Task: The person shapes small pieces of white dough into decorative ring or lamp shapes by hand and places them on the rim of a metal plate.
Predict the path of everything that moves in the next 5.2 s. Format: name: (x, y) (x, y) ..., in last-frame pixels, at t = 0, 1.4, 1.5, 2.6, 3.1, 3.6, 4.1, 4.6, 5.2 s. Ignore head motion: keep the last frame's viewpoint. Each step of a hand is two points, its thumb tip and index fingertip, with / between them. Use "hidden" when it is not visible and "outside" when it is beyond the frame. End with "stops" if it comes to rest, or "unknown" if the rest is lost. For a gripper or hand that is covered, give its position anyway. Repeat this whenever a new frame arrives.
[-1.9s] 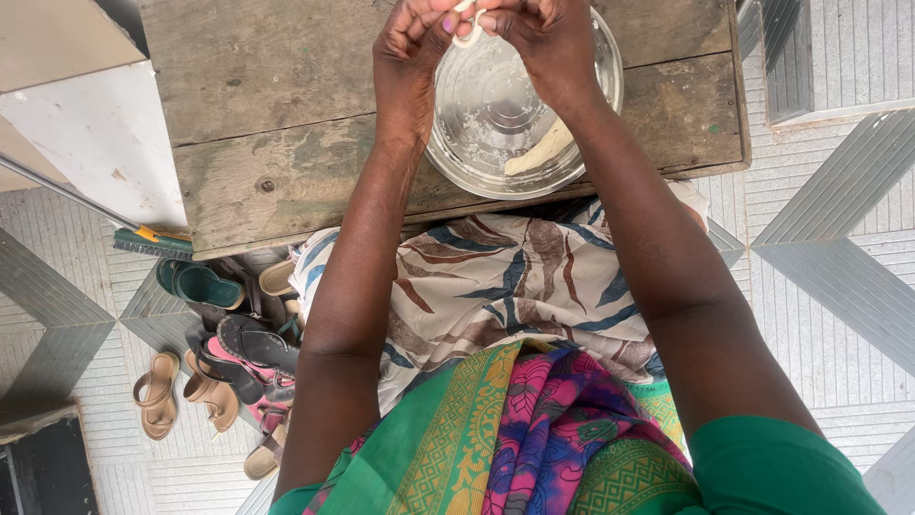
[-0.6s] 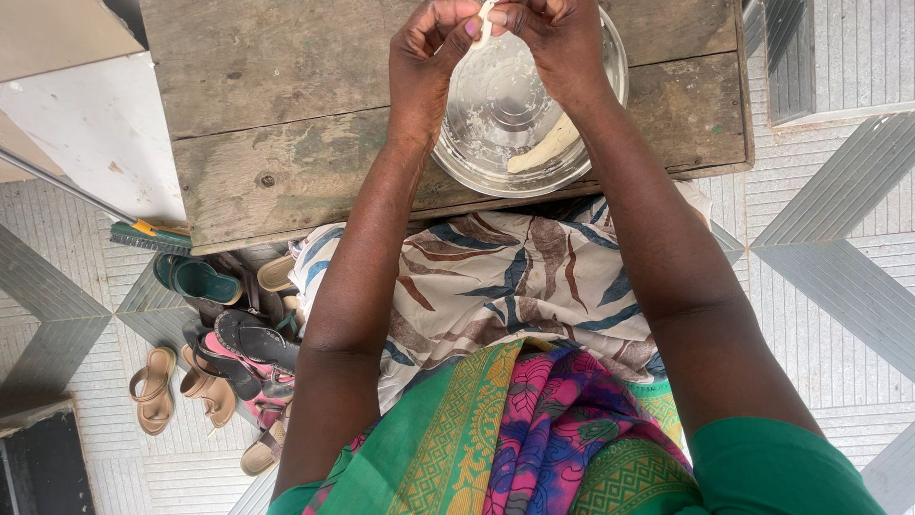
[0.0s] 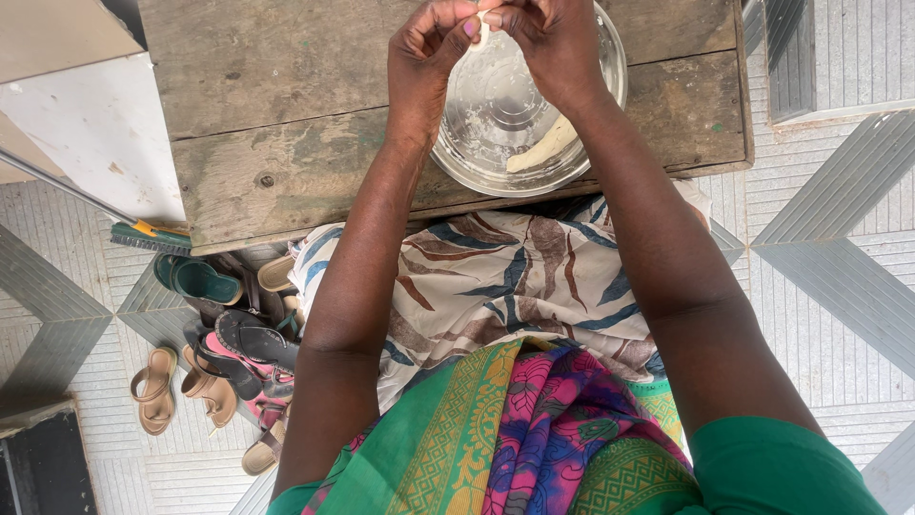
left hand: (476, 25)/(478, 22) (470, 20)/(457, 6) (473, 21)/(462, 9) (475, 29)/(478, 23) (474, 34)/(483, 25) (484, 44)/(485, 33) (483, 41)/(483, 30) (472, 21)/(474, 21) (484, 31)/(482, 29)
right hand: (488, 15)/(491, 11) (486, 15)/(493, 15) (488, 15)/(490, 9) (507, 19)/(495, 5) (500, 24)/(489, 8) (498, 27)/(494, 23) (500, 27)/(499, 25) (492, 23)/(502, 19) (500, 13)/(502, 14)

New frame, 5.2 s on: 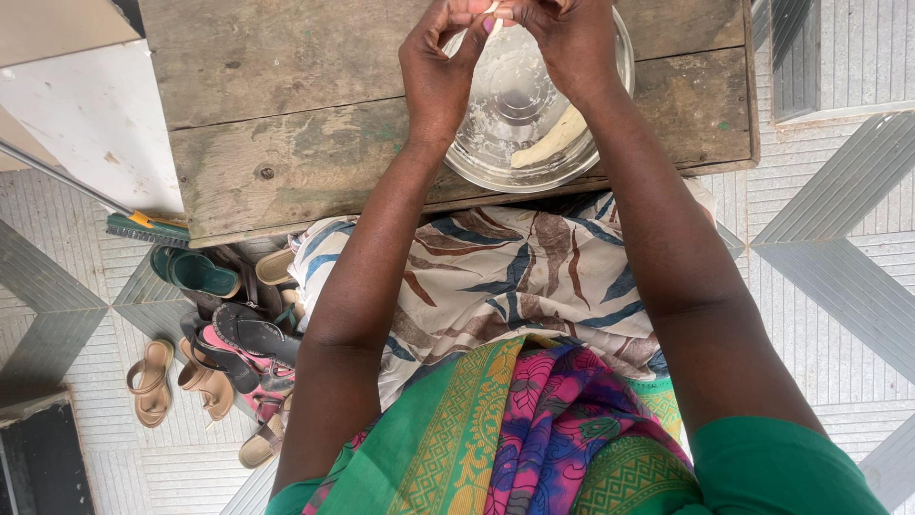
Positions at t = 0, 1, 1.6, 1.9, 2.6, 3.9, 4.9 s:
small white dough ring: (492, 19) (492, 26) (494, 34) (495, 38) (499, 37) (499, 19) (501, 27)
left hand: (490, 24)/(487, 22) (480, 24)/(486, 18) (484, 32)/(489, 23) (484, 34)/(490, 27) (492, 41)/(491, 25) (490, 23)/(488, 10) (493, 28)/(481, 4)
right hand: (506, 5)/(508, 7) (509, 10)/(507, 8) (514, 19)/(511, 10) (521, 15)/(513, 8) (524, 14)/(515, 11) outside (508, 21)/(513, 22)

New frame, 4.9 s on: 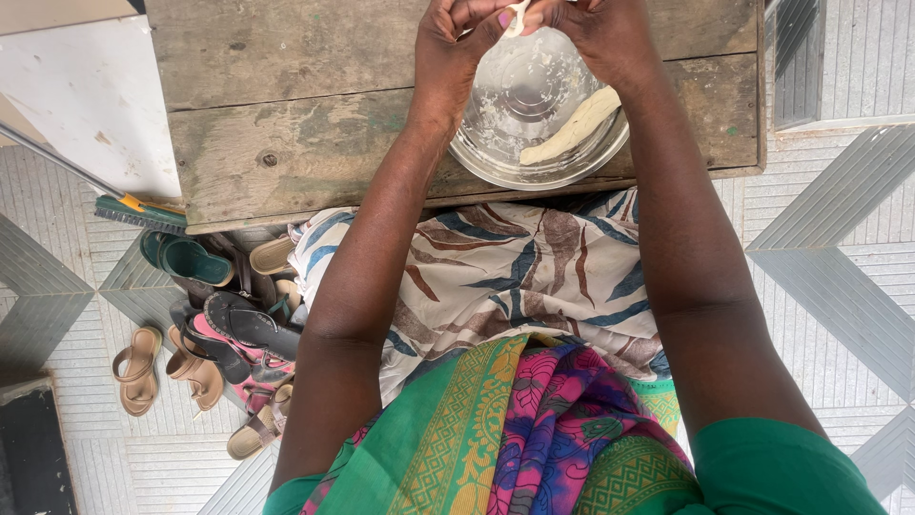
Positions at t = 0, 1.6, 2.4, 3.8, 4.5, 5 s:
small white dough ring: (515, 20) (517, 15) (524, 22) (609, 13) (608, 17) (620, 11)
left hand: (507, 21)/outside (507, 22)/outside (512, 31)/outside (487, 24)/(498, 16) (480, 16)/(498, 20) (482, 15)/(500, 18)
right hand: (523, 15)/(527, 16) outside/(538, 6) unknown

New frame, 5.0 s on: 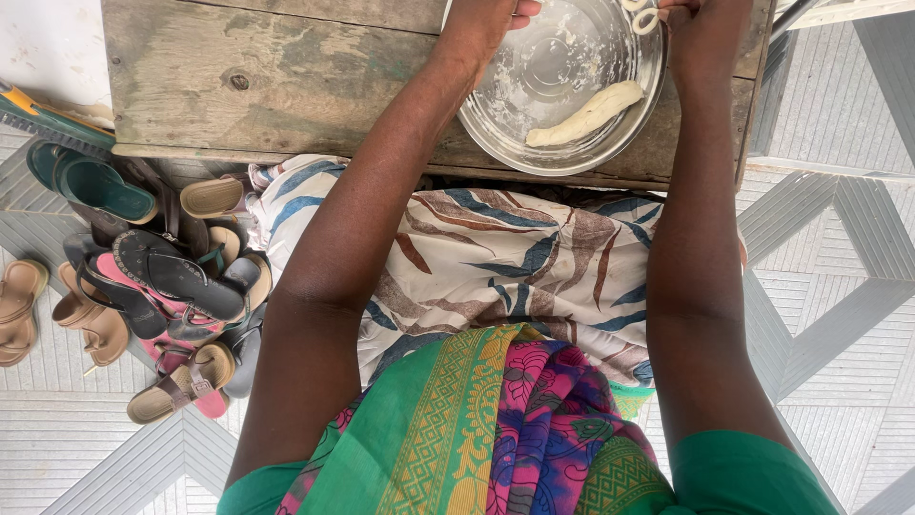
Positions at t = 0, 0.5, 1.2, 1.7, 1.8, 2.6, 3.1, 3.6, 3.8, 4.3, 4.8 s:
small white dough ring: (645, 20) (647, 20) (647, 19) (597, 38) (595, 40) (589, 29) (589, 33) (596, 35) (632, 25) (654, 18) (650, 22)
left hand: outside outside outside (578, 40)/(580, 4) (589, 54)/(593, 21) (585, 27)/(580, 16) (586, 32)/(582, 27) (586, 36)/(582, 21) (574, 20)/(565, 24) (565, 12)/(569, 21) (563, 10)/(567, 24)
right hand: (676, 8)/(674, 1) (699, 0)/(684, 6) (681, 9)/outside (620, 17)/(616, 17) (618, 16)/(608, 19) (613, 17)/(611, 5) (616, 15)/(616, 8) (620, 12)/(622, 8) (667, 10)/outside outside outside/(687, 2)

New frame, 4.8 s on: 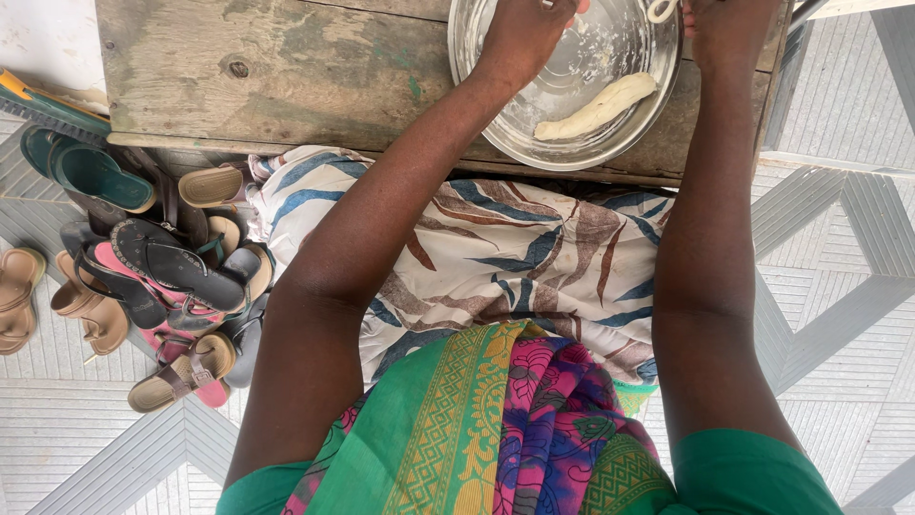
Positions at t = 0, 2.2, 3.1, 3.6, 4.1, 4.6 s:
round steel plate: (565, 57) hidden (563, 80) stops
left hand: outside/(577, 10) (556, 24)/(544, 23) outside outside outside outside

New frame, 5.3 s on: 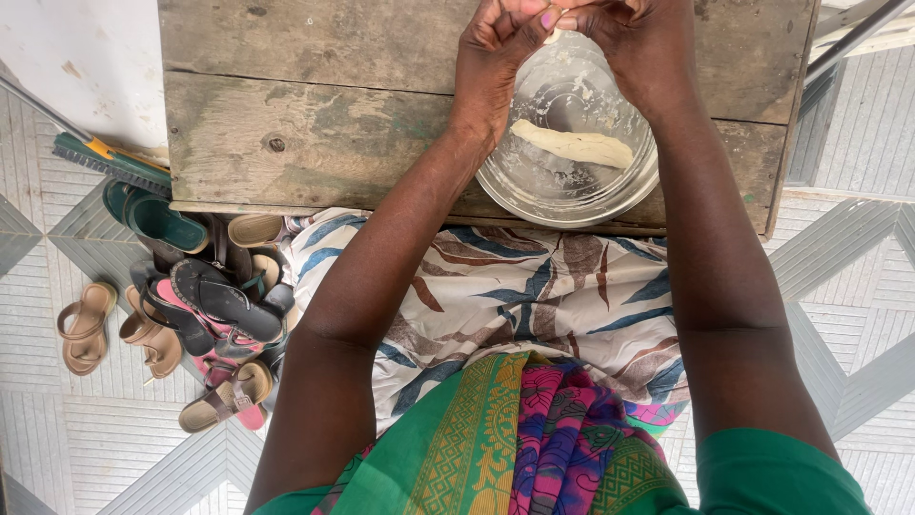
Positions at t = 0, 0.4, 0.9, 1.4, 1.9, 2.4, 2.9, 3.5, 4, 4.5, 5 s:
small white dough ring: (552, 29) (558, 26) (559, 20) (559, 21) (564, 25) (557, 17) (569, 30) (571, 34) (561, 23) stops
left hand: (549, 25)/(544, 14) (547, 25)/(549, 7) (546, 27)/(544, 11) (553, 31)/(547, 16) (558, 35)/(551, 22) (542, 27)/(542, 3) (556, 36)/(559, 19) (560, 41)/(560, 24) (553, 34)/(548, 12) (555, 33)/(545, 10) (545, 25)/(547, 11)
right hand: (570, 17)/(572, 4) (582, 8)/(583, 6) (586, 9)/(583, 7) (569, 18)/(578, 8) (582, 0)/(586, 5) (598, 1)/(587, 8) (593, 26)/(590, 12) (592, 27)/(591, 10) (588, 21)/(585, 20) (582, 21)/(585, 15) (570, 20)/(573, 13)

